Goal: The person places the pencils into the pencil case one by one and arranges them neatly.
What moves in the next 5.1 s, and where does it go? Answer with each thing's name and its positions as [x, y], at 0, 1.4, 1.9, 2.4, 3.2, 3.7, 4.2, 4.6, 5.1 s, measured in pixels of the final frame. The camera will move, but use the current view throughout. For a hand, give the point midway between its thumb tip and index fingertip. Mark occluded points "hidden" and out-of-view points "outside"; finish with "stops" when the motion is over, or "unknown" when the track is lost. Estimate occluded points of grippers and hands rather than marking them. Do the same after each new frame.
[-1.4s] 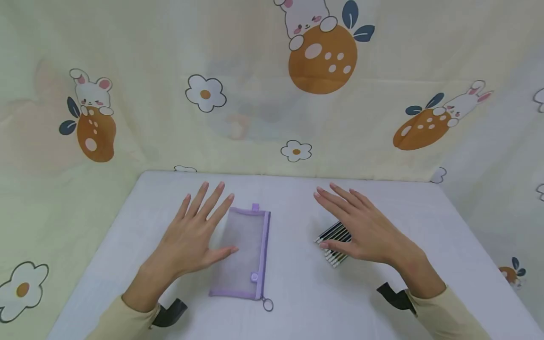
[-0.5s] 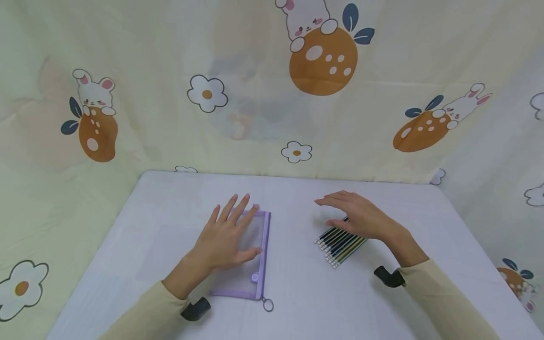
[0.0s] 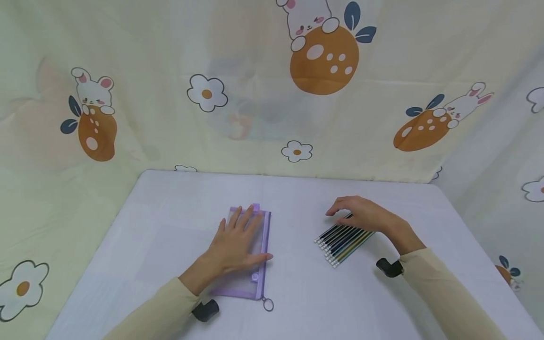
purple mesh pencil case: [242, 253] [243, 253] [243, 251] [244, 248] [242, 245] [242, 245] [239, 243] stops
dark pencil with white eraser: [338, 224] [337, 223] [337, 221] [334, 217] [327, 208] [324, 206] [321, 203] [319, 203] [313, 201]
left hand: [275, 231] [274, 232] [264, 236] [257, 230] [252, 225] [251, 225] [247, 222] stops
right hand: [339, 219] [341, 224] [342, 223] [341, 219] [335, 209] [335, 205] [334, 201] [332, 199] [328, 196]

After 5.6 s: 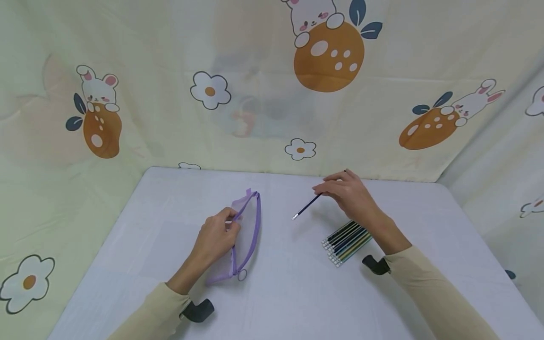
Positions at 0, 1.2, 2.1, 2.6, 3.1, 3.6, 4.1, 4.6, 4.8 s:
dark pencil with white eraser: [313, 201] [289, 202] [269, 211] [257, 217] [246, 230] stops
right hand: [327, 192] [310, 196] [292, 199] [279, 200] [266, 208] [263, 204] [272, 207] [316, 216] [329, 217]

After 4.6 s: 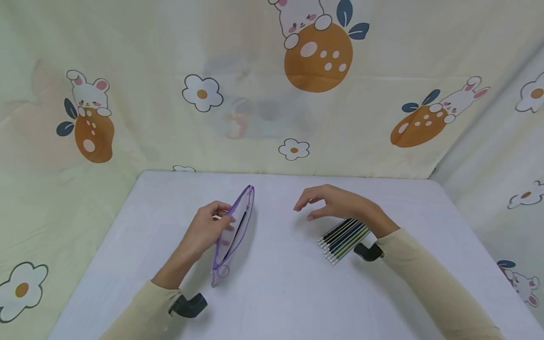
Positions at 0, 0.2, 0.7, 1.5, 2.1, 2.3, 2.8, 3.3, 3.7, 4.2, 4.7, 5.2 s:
dark pencil with white eraser: [342, 225] [342, 225] [342, 225] [335, 219] [337, 220] [337, 219] [321, 208] [289, 206] [265, 209] [246, 221] [240, 228] [239, 228]
right hand: [310, 215] [323, 216] [346, 214] [352, 214] [352, 214] [352, 213] [336, 202] [308, 195] [287, 193] [266, 199] [259, 208] [272, 202]

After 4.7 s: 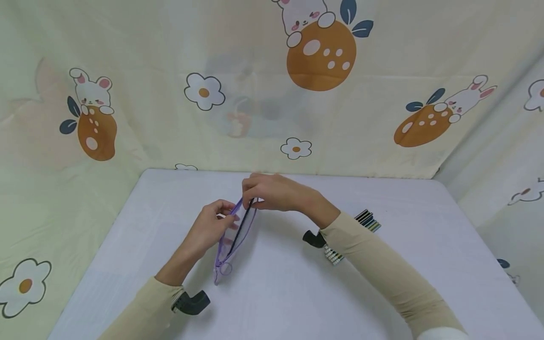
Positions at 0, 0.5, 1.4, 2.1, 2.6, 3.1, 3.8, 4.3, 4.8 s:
dark pencil with white eraser: [345, 227] [345, 227] [345, 227] [345, 227] [342, 223] [338, 221] [340, 223] [336, 215] [320, 208]
right hand: [260, 207] [273, 201] [323, 212] [354, 212] [357, 211] [358, 213] [359, 216] [356, 211] [340, 202]

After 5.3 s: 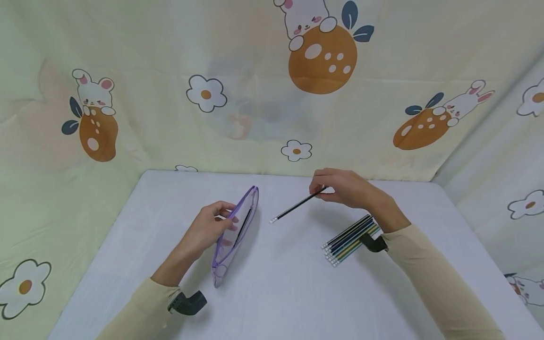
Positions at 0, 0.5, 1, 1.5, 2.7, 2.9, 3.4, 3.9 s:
dark pencil with white eraser: [299, 204] [280, 206] [259, 214] [249, 222] stops
right hand: [322, 198] [304, 195] [284, 196] [273, 200] [272, 198] [273, 197] [273, 198] [293, 200]

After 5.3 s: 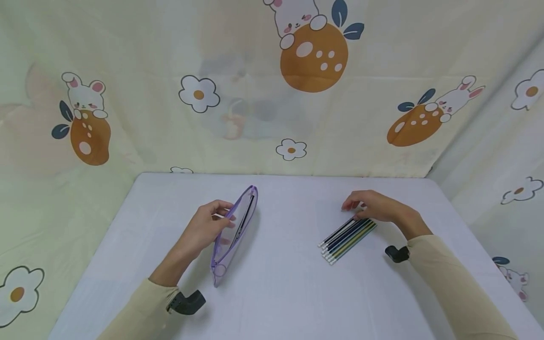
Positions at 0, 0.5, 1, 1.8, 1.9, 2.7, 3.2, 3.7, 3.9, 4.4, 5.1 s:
dark pencil with white eraser: [343, 228] [337, 225] [335, 222] [315, 211] [313, 210] [282, 206] [264, 208] [250, 214] [247, 219] [242, 225] [241, 227]
right hand: [354, 212] [355, 217] [352, 214] [332, 203] [329, 202] [302, 193] [286, 191] [273, 194] [270, 196] [263, 204] [269, 199]

